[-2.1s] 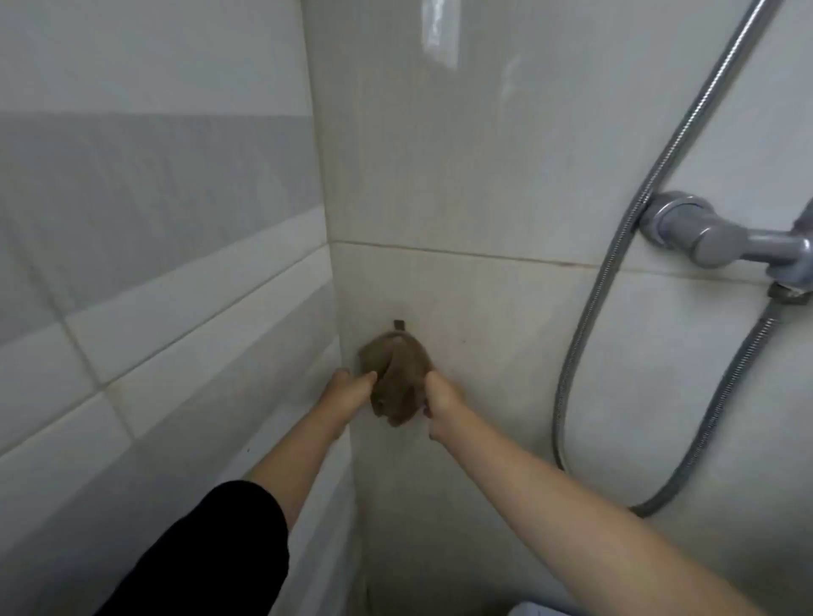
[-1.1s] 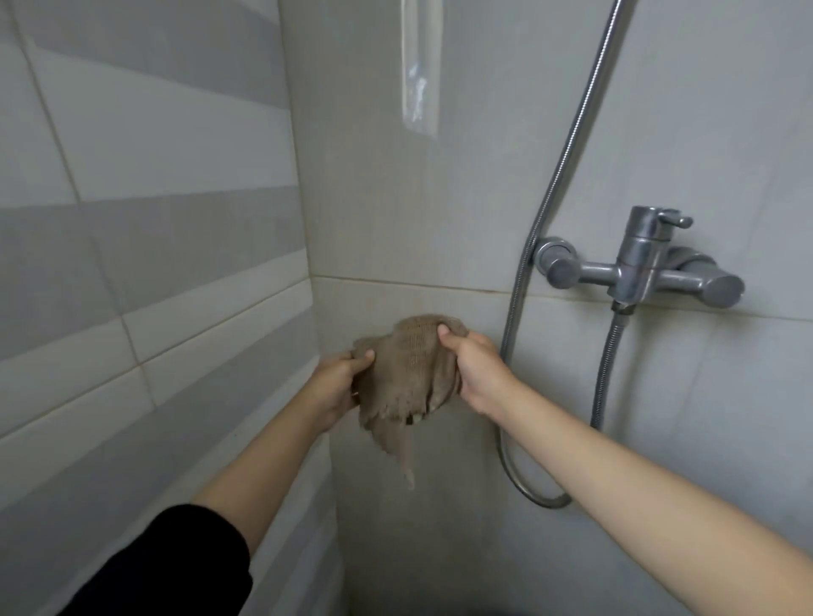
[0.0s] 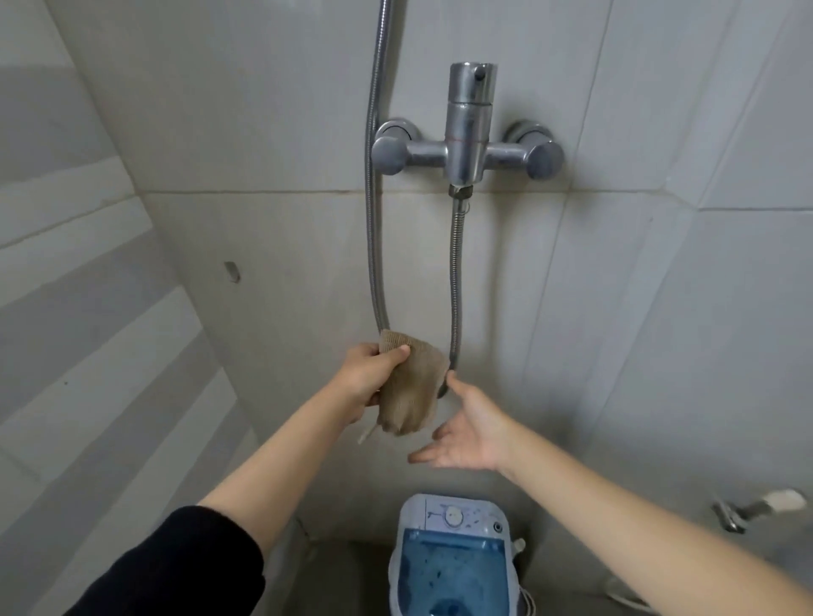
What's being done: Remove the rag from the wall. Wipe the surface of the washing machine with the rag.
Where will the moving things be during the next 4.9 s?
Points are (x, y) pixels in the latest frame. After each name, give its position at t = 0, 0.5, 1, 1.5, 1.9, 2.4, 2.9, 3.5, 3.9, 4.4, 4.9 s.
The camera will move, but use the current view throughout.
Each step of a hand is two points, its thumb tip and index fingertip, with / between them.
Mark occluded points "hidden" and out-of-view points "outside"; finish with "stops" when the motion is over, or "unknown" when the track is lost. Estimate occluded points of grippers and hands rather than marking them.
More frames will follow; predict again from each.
brown rag: (412, 384) (412, 440) (427, 489) (437, 511) (437, 543) (431, 520) (407, 517) (392, 552) (384, 581) outside outside
left hand: (407, 346)/(408, 359) (399, 418)/(393, 435) (417, 477)/(420, 478) (431, 497)/(430, 497) (430, 533)/(429, 522) outside/(385, 545) outside/(396, 553) outside/(403, 555) outside/(408, 569) outside/(394, 552) outside/(395, 554)
right hand: (439, 375)/(431, 431) (418, 430)/(406, 424) (440, 480)/(429, 478) (441, 526)/(428, 507) (440, 543)/(433, 540) (439, 531)/(436, 533) (420, 529)/(410, 502) (410, 558)/(403, 532) (400, 586)/(390, 555) outside/(389, 594) outside

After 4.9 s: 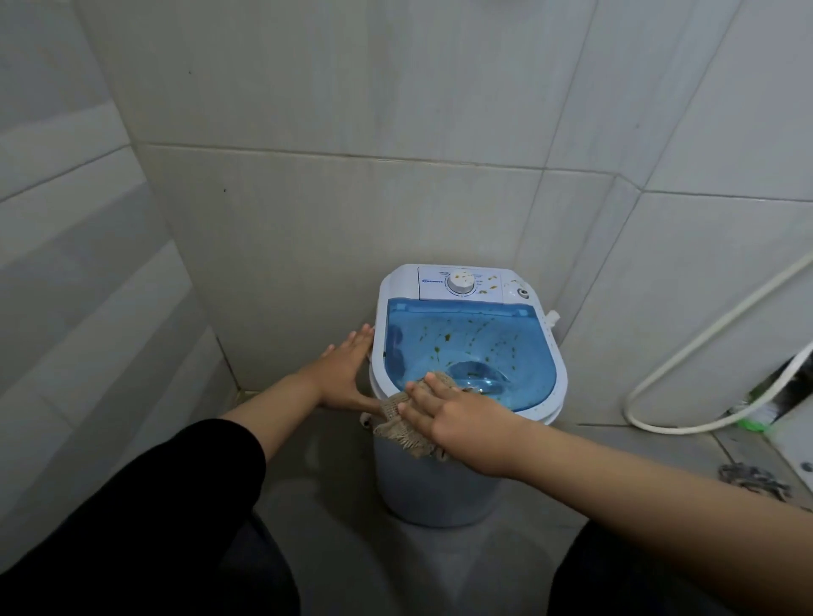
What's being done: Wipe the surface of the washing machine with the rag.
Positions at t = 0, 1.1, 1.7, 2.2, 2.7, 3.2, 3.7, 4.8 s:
brown rag: (401, 425) (537, 272) (528, 297) (540, 324) (548, 360) (532, 392) (487, 406) (481, 280)
left hand: (390, 407)/(376, 323) (438, 414)/(390, 316) (438, 413)/(391, 315) (441, 412)/(393, 316) (441, 413)/(390, 317) (443, 415)/(392, 318) (444, 415)/(392, 317) (437, 412)/(392, 313)
right hand: (442, 418)/(400, 391) (563, 279)/(537, 272) (547, 309)/(526, 274) (557, 338)/(533, 304) (568, 383)/(546, 340) (554, 423)/(547, 373) (503, 445)/(499, 391) (497, 280)/(481, 257)

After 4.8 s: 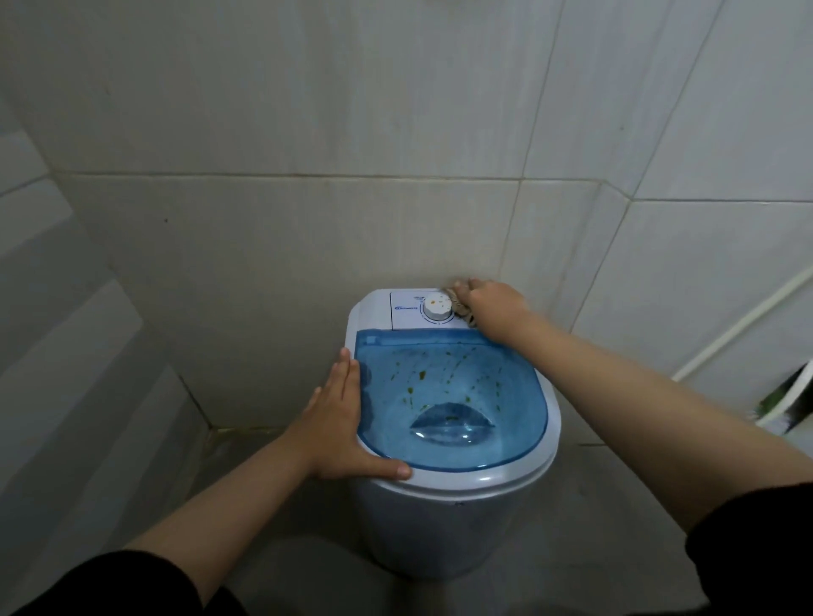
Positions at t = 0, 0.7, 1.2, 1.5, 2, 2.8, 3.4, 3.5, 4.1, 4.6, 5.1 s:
brown rag: (460, 304) (478, 328) (433, 288) (425, 310) (436, 319) (375, 312) (384, 337) (386, 338) (435, 337) (469, 330) (479, 352)
right hand: (477, 304)/(458, 278) (500, 324)/(472, 329) (442, 290)/(424, 277) (446, 311)/(415, 292) (462, 317)/(435, 316) (396, 307)/(373, 289) (407, 328)/(391, 325) (408, 330)/(394, 327) (462, 332)/(423, 323) (494, 324)/(447, 322) (508, 353)/(490, 348)

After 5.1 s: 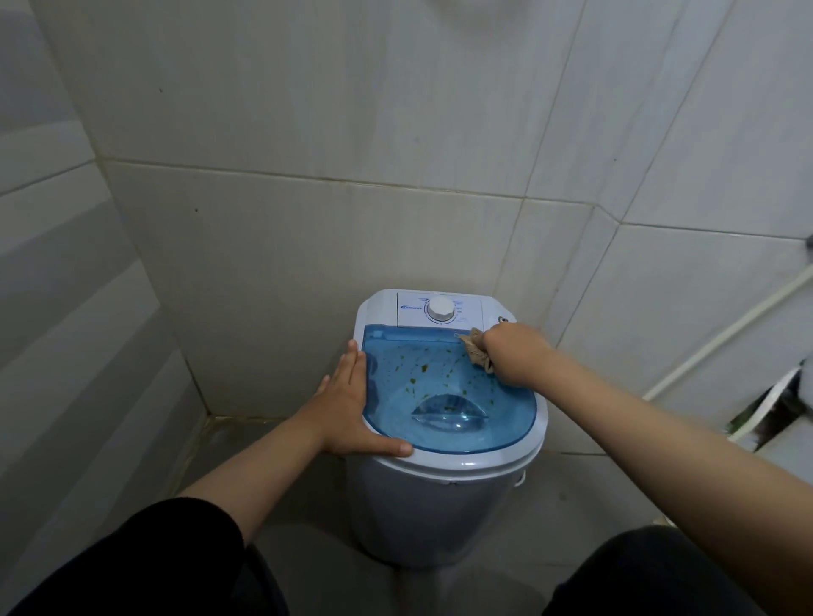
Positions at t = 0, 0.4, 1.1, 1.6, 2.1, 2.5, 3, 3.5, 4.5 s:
brown rag: (476, 351) (484, 392) (459, 322) (448, 351) (464, 395) (452, 338) (392, 339) (396, 381) (436, 411)
right hand: (503, 353)/(487, 347) (510, 402)/(490, 379) (481, 322)/(453, 312) (475, 353)/(455, 341) (486, 391)/(461, 382) (462, 330)/(436, 330) (414, 343)/(399, 324) (418, 383)/(393, 355) (452, 404)/(420, 390)

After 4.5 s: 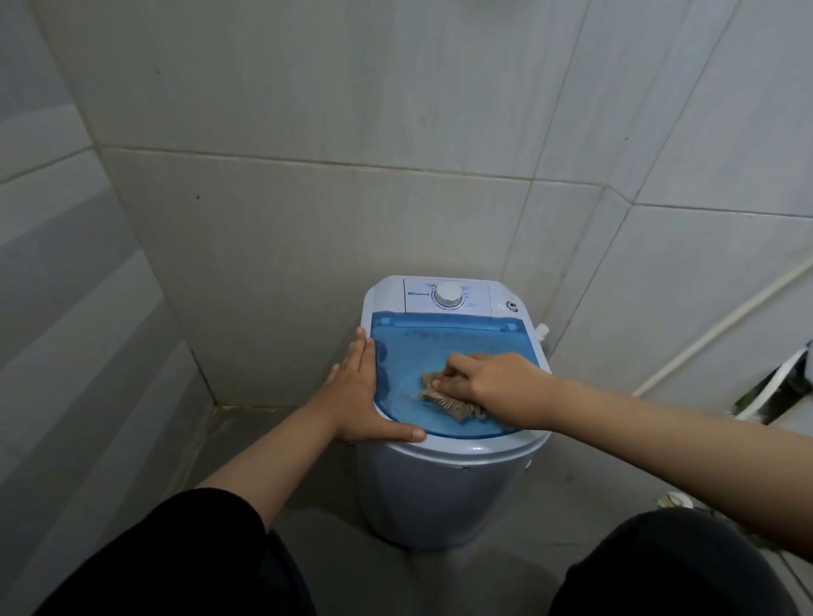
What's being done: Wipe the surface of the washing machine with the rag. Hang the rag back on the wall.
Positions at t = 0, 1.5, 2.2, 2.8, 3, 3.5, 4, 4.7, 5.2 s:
brown rag: (447, 398) (486, 399) (512, 408) (407, 302) (392, 319) (402, 382) (462, 375) (450, 299) (456, 149)
left hand: (422, 434)/(374, 331) (423, 435)/(372, 332) (425, 436)/(372, 332) (424, 434)/(376, 330) (425, 433)/(377, 328) (424, 437)/(376, 333) (433, 413)/(396, 357) (456, 274)/(449, 238) (442, 145)/(426, 115)
right hand: (463, 390)/(430, 376) (501, 403)/(466, 391) (526, 408)/(497, 410) (431, 300)/(403, 286) (418, 323)/(391, 301) (425, 390)/(393, 357) (491, 362)/(470, 364) (476, 278)/(471, 259) (478, 114)/(470, 92)

